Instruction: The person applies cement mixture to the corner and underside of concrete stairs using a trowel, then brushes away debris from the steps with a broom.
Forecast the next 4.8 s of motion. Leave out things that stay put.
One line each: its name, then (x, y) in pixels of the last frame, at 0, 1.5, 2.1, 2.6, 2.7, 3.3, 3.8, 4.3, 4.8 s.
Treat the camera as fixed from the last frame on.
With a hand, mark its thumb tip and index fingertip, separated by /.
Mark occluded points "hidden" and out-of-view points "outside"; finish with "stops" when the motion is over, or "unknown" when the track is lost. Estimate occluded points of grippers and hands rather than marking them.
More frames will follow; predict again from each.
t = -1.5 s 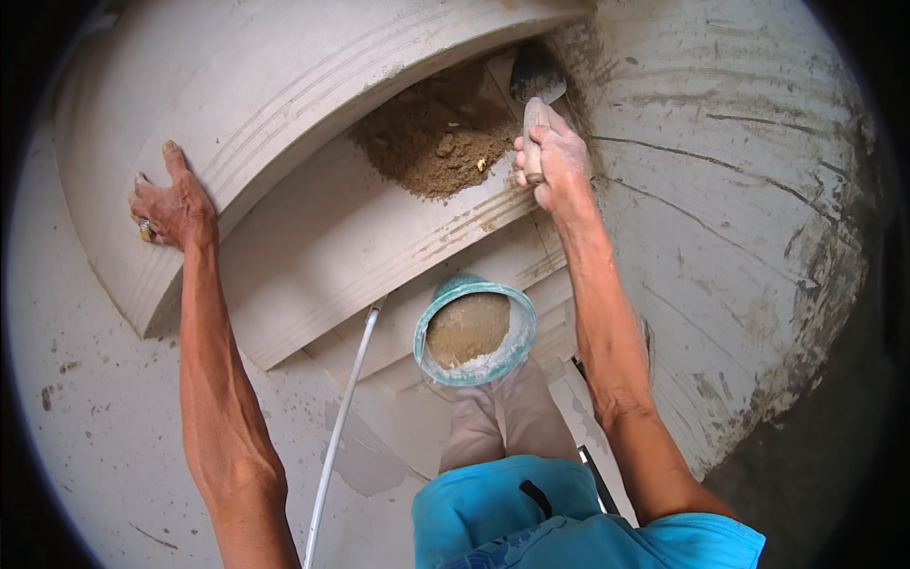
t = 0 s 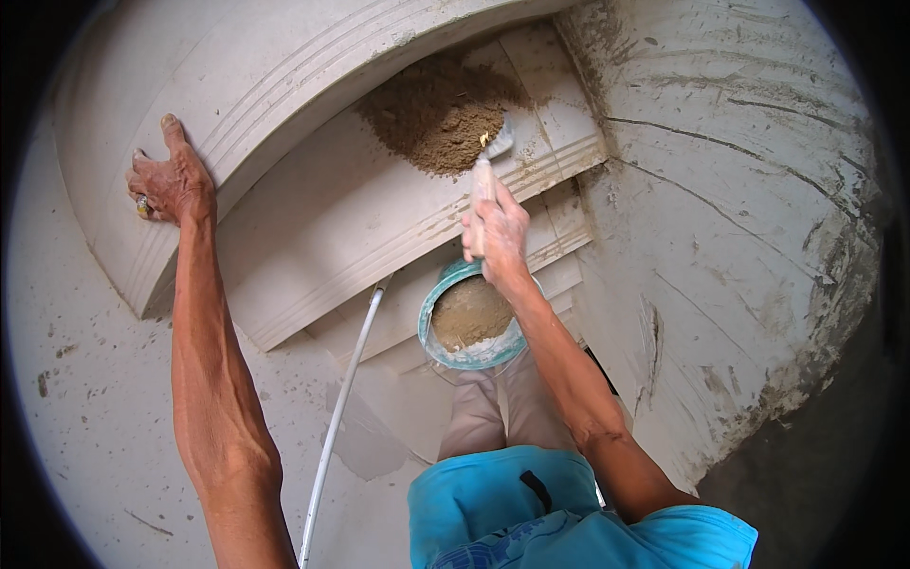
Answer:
metal trowel with wooden handle: (486, 158) (503, 326) (532, 224) (435, 176) (427, 155) (424, 138) (489, 234) (520, 325) (563, 182)
right hand: (481, 204)/(485, 174) (545, 361)/(524, 330) (524, 291)/(532, 255) (397, 212)/(398, 209) (383, 185)/(385, 185) (403, 170)/(399, 166) (487, 295)/(481, 279) (542, 360)/(547, 342) (538, 235)/(540, 228)

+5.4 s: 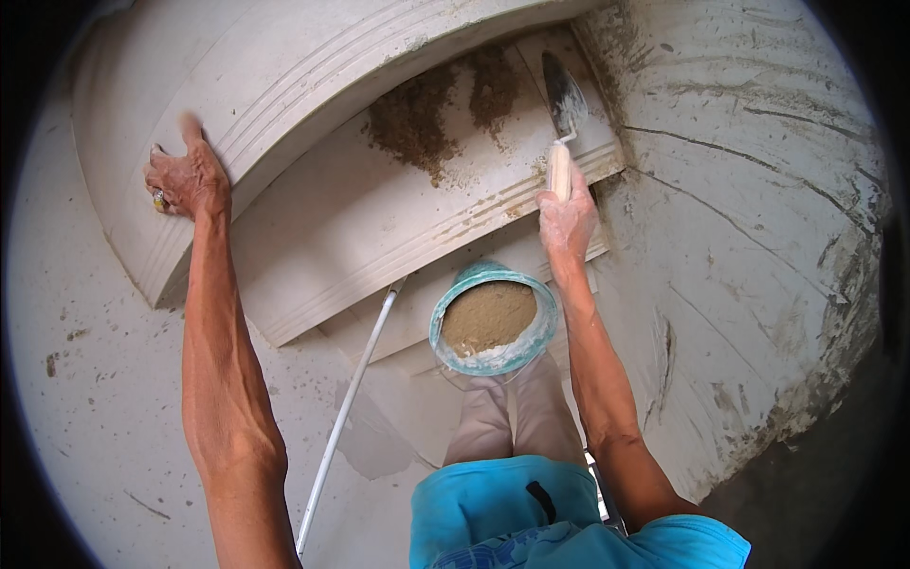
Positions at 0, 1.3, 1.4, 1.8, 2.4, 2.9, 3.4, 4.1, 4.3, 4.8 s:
metal trowel with wooden handle: (566, 135) (537, 168) (514, 155) (446, 113) (495, 162) (534, 338) (494, 272) (466, 168) (456, 134) (455, 111)
right hand: (547, 189)/(566, 160) (516, 212)/(524, 190) (493, 198)/(498, 183) (409, 143)/(413, 139) (497, 224)/(482, 201) (561, 380)/(557, 351) (541, 324)/(526, 293) (506, 172)/(502, 152) (491, 138)/(493, 117) (503, 114)/(496, 90)

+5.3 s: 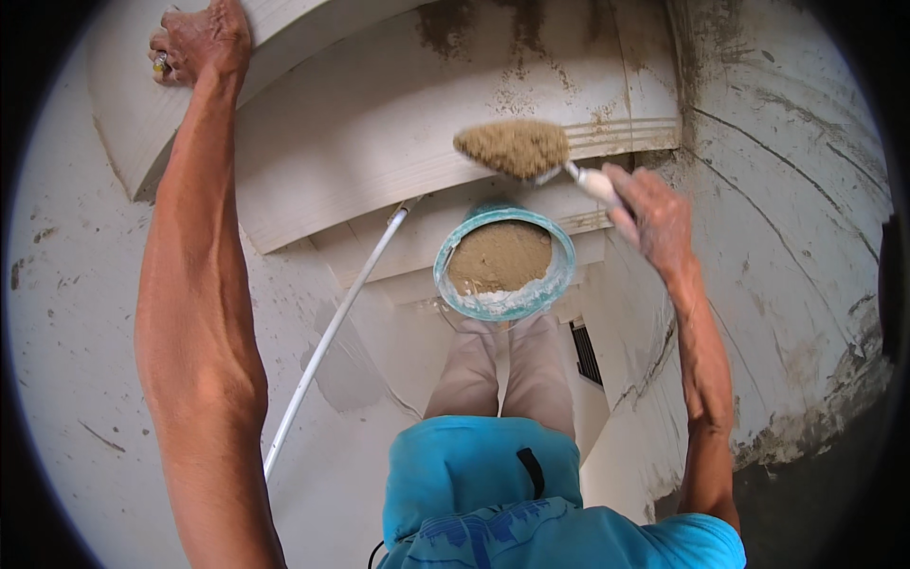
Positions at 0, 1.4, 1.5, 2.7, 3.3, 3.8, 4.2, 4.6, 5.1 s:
metal trowel with wooden handle: (560, 164) (457, 95) (458, 93) (490, 111) (542, 118) (570, 37) (562, 28) (580, 117) (531, 301)
right hand: (615, 208)/(613, 172) (499, 135)/(495, 107) (495, 133)/(493, 106) (529, 155)/(532, 138) (596, 141)/(583, 109) (628, 42)/(619, 19) (624, 61)/(612, 30) (640, 166)/(630, 125) (575, 316)/(559, 297)

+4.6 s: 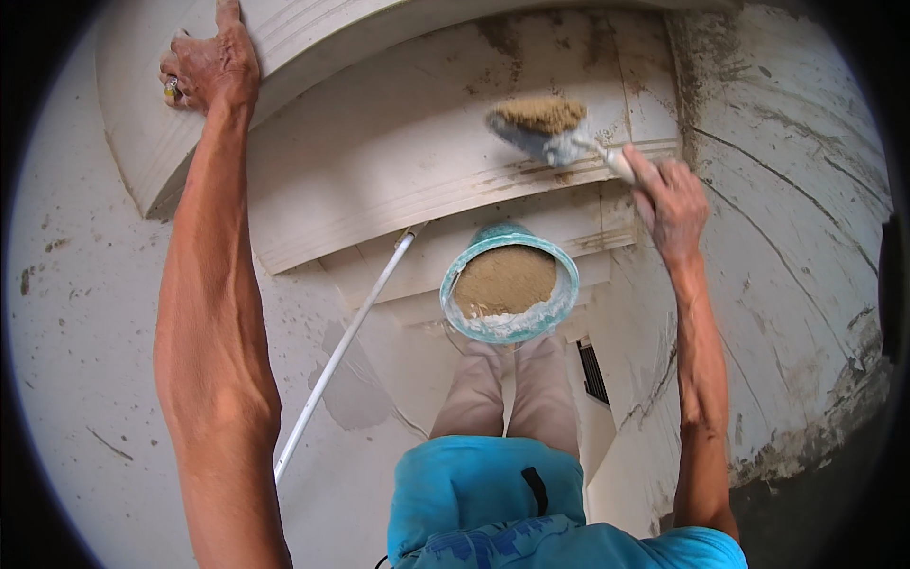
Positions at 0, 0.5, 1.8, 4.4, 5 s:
metal trowel with wooden handle: (580, 141) (536, 325) (559, 53) (557, 284) (557, 284)
small yellowish scrap: hidden hidden hidden (475, 307) (451, 354)
right hand: (639, 189)/(628, 149) (578, 338)/(563, 320) (607, 56)/(613, 44) (476, 305)/(472, 309) (455, 355)/(456, 361)

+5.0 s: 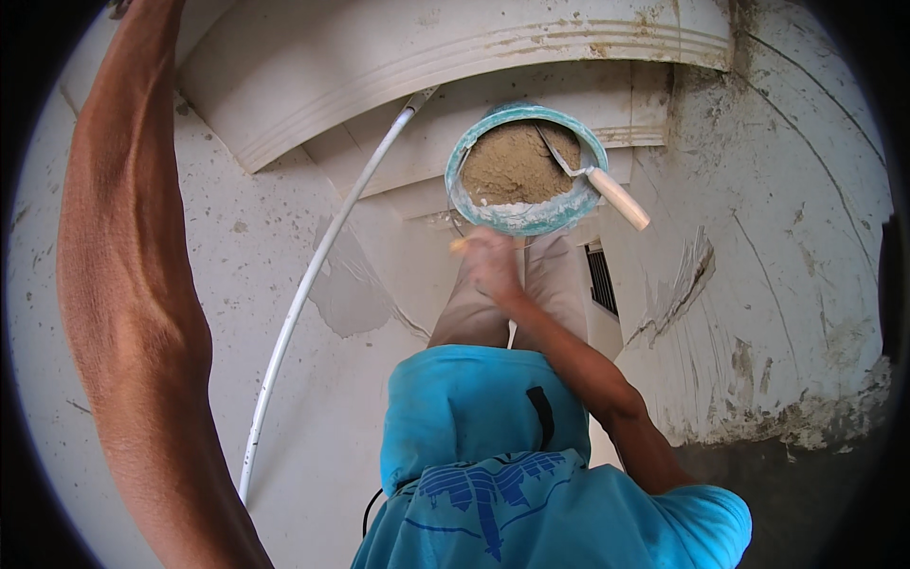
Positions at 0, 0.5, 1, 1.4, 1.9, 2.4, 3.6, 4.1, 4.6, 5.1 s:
metal trowel with wooden handle: (584, 172) (584, 172) (570, 179) (587, 227) (704, 24) outside outside outside (589, 179) (623, 32)
right hand: (462, 247)/(463, 255) (509, 234)/(503, 216) (595, 204)/(601, 194) (608, 263)/(599, 248) (671, 67)/(704, 45) (685, 4)/outside outside outside (600, 235)/(584, 205) (614, 77)/(602, 63)

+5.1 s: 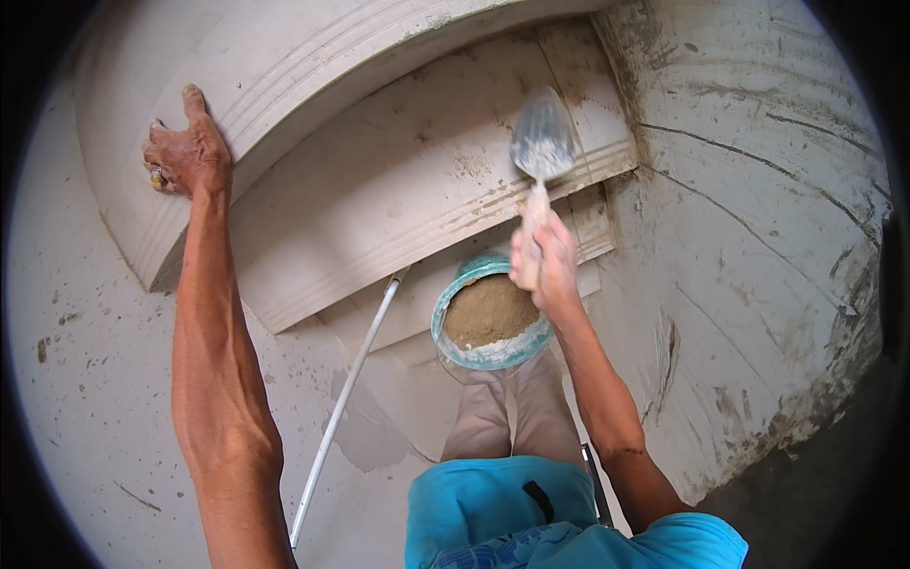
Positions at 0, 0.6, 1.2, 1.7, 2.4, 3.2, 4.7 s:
metal trowel with wooden handle: (540, 178) (441, 103) (499, 180) (557, 335) (512, 311) stops
broom with long white handle: (337, 411) (337, 411) (337, 411) (337, 411) (337, 411) (337, 411) (281, 436)
left hand: (197, 87)/(156, 126) (198, 89)/(157, 126) (197, 88)/(155, 127) (195, 80)/(153, 123) (196, 77)/(155, 117) (190, 68)/(153, 108) (288, 492)/(272, 460)
right hand: (535, 227)/(526, 216) (412, 117)/(400, 117) (508, 239)/(476, 229) (571, 373)/(573, 354) (531, 344)/(524, 318) (502, 422)/(490, 410) (625, 380)/(620, 369)

